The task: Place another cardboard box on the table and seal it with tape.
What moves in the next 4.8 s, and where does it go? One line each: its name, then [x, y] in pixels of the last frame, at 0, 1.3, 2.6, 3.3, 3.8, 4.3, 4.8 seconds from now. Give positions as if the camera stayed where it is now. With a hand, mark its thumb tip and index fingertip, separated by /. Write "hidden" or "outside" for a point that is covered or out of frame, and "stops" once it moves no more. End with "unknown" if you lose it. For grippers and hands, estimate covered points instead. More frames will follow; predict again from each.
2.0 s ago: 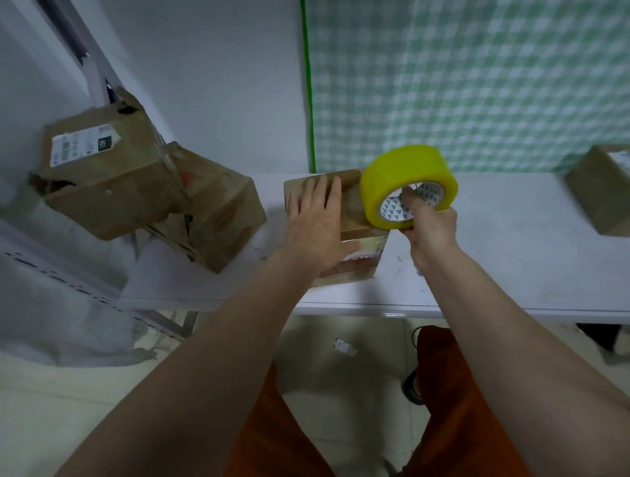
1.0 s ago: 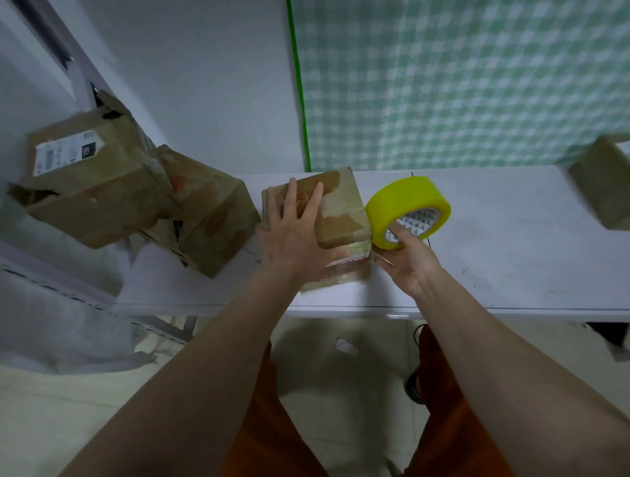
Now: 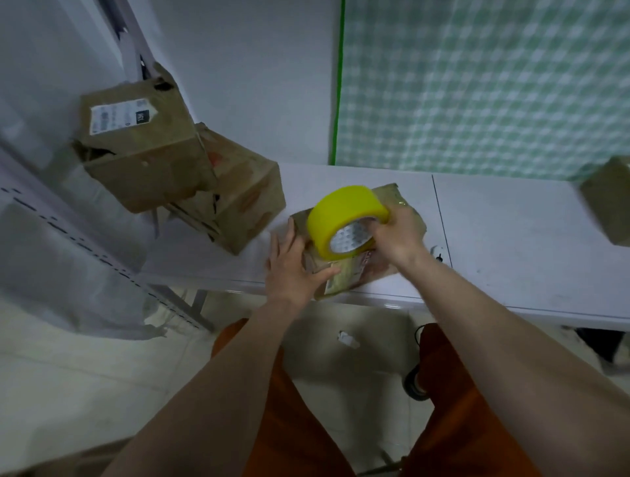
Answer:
yellow tape roll: [348, 222] [427, 201] [456, 204] [455, 220] [483, 151] [406, 175] [428, 184]
cardboard box with red print and pale green label: [356, 244] [360, 236] [360, 230] [361, 229] [398, 202] [378, 233] [370, 233]
left hand: [338, 267]/[307, 223] [363, 258]/[334, 205] [410, 250]/[385, 193] [400, 249]/[373, 186] [422, 226]/[384, 149] [399, 251]/[352, 170] [367, 255]/[332, 187]
right hand: [373, 220]/[364, 209] [438, 205]/[441, 198] [462, 209]/[465, 199] [448, 225]/[456, 221] [468, 166]/[471, 164] [418, 175]/[415, 176] [449, 183]/[444, 168]

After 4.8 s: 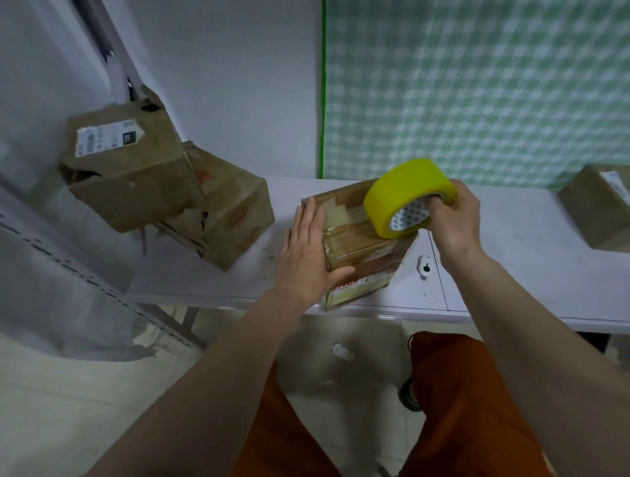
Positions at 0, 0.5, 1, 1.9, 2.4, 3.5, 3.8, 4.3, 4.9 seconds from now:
yellow tape roll: [409, 198] [393, 197] [437, 194] [435, 227] [432, 172] [366, 213] [361, 203] stops
cardboard box with red print and pale green label: [356, 246] [356, 250] [356, 242] [351, 239] [356, 204] [337, 241] [335, 241] [340, 245] [340, 245]
small white box cutter: [424, 267] [424, 267] [424, 267] [424, 267] [424, 267] [424, 267] [424, 267] [424, 267] [429, 280]
left hand: [354, 268]/[318, 203] [377, 258]/[347, 188] [381, 265]/[354, 186] [386, 255]/[358, 181] [384, 238]/[320, 180] [375, 300]/[349, 251] [368, 305]/[350, 254] [388, 229]/[377, 224] [380, 218]/[388, 217]
right hand: [429, 196]/[424, 182] [409, 194]/[408, 193] [440, 200]/[444, 188] [432, 233]/[433, 225] [419, 190]/[419, 181] [374, 207]/[370, 196] [364, 192]/[360, 180] [365, 196]/[363, 182] [432, 272]/[421, 258]

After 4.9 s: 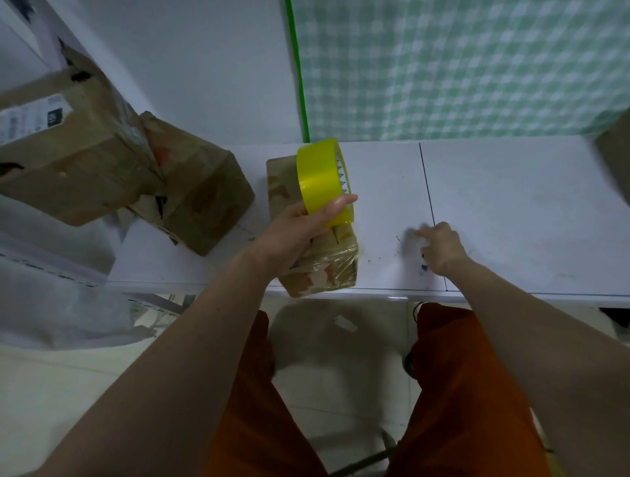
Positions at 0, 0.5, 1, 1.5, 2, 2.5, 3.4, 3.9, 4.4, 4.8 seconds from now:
yellow tape roll: [325, 181] [327, 181] [326, 181] [325, 180] [314, 175] [410, 162] [436, 229] stops
small white box cutter: [425, 258] [410, 236] [359, 235] [354, 236] [403, 223] [458, 240] [464, 241] stops
left hand: [348, 199]/[361, 196] [349, 191]/[362, 199] [348, 191]/[359, 201] [346, 190]/[358, 199] [334, 178]/[348, 182] [438, 194]/[429, 182] [394, 286]/[418, 262] [305, 221]/[281, 203] [299, 222]/[282, 197] [293, 226]/[270, 205]
right hand: [430, 248]/[419, 231] [409, 245]/[409, 230] [363, 235]/[352, 230] [361, 237]/[347, 229] [401, 228]/[401, 221] [467, 251]/[470, 237] [436, 251]/[444, 227] [340, 236]/[334, 205] [337, 199]/[336, 194] [353, 200]/[325, 220]

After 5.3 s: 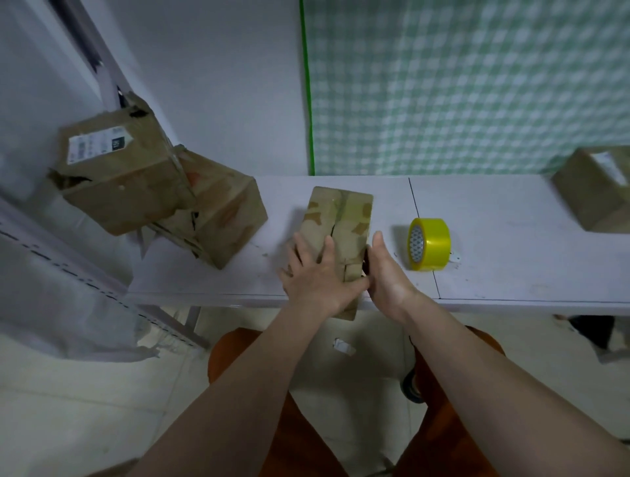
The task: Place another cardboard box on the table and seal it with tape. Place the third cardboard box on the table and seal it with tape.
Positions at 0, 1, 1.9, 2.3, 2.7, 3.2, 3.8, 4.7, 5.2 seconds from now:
cardboard box with red print and pale green label: [335, 246] [378, 235] [557, 243] [581, 238] [581, 195] [570, 200] stops
torn cardboard box with white label: [124, 168] [124, 168] [124, 168] [124, 168] [124, 168] [124, 168] [124, 168] [142, 141] [319, 212]
left hand: [369, 275]/[326, 233] [303, 230]/[310, 237] [516, 193]/[495, 202] [453, 200]/[466, 208] [415, 215]/[434, 218] [382, 233]/[400, 235] [208, 235]/[201, 221] [102, 165]/[91, 175] [303, 254]/[279, 240]
right hand: [374, 234]/[341, 245] [412, 225]/[404, 226] outside/[593, 257] outside/[620, 260] [623, 185]/[608, 225] [547, 227]/[537, 226] [315, 201]/[306, 204] [173, 143]/[187, 125] [357, 239]/[357, 221]

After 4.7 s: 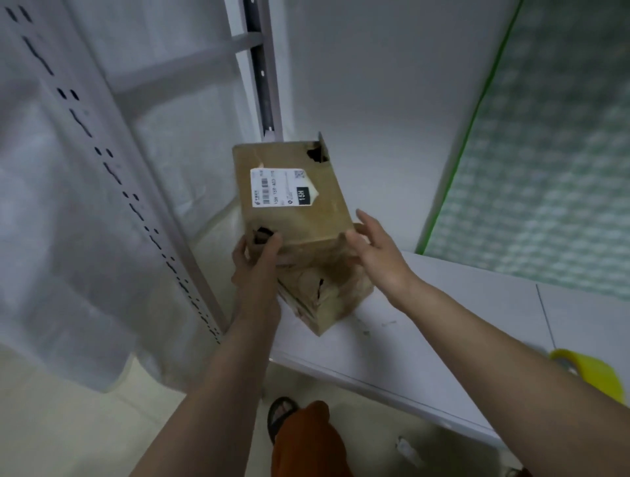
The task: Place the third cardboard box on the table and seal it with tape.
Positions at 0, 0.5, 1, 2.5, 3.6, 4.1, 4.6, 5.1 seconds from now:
torn cardboard box with white label: [290, 202] [439, 304] [436, 364] [446, 371] [456, 378] stops
left hand: [279, 235]/[255, 233] [459, 380]/[421, 347] [490, 456]/[474, 462] [517, 460]/[520, 455] [522, 459]/[519, 453] [521, 452]/[519, 445] [521, 429]/[526, 433] [509, 417]/[503, 391]
right hand: [346, 227]/[353, 208] [524, 379]/[521, 353] [547, 437]/[534, 401] [527, 452]/[537, 455] [565, 475]/[561, 467] [536, 455]/[538, 449] [551, 439]/[535, 436] [546, 441]/[548, 438]

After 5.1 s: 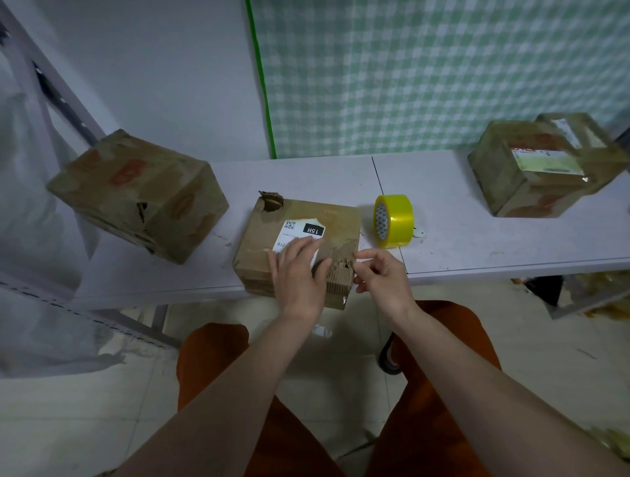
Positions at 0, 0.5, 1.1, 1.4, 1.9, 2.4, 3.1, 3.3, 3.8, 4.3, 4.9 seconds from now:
yellow tape roll: [394, 220] [394, 220] [394, 211] [391, 207] [405, 195] [392, 230] [374, 271] [367, 290] [356, 315] [380, 309] [380, 321]
torn cardboard box with white label: [298, 248] [297, 245] [295, 220] [296, 220] [295, 223] [291, 240] stops
left hand: [327, 257]/[322, 240] [334, 275]/[329, 255] [337, 240]/[318, 207] [342, 245]/[315, 207] [336, 254]/[318, 211] [347, 226]/[355, 215] [330, 221]/[336, 227] [345, 224]/[348, 232] [344, 230]/[352, 236] [366, 211]/[341, 151] [366, 257]/[360, 255]
right hand: [355, 263]/[353, 259] [350, 254]/[354, 255] [386, 229]/[416, 221] [381, 221]/[399, 220] [414, 196]/[408, 197] [413, 217]/[380, 226] [360, 266]/[373, 278] [364, 274]/[399, 304] [351, 271]/[376, 293] [375, 241]/[372, 252] [374, 254]/[371, 266]

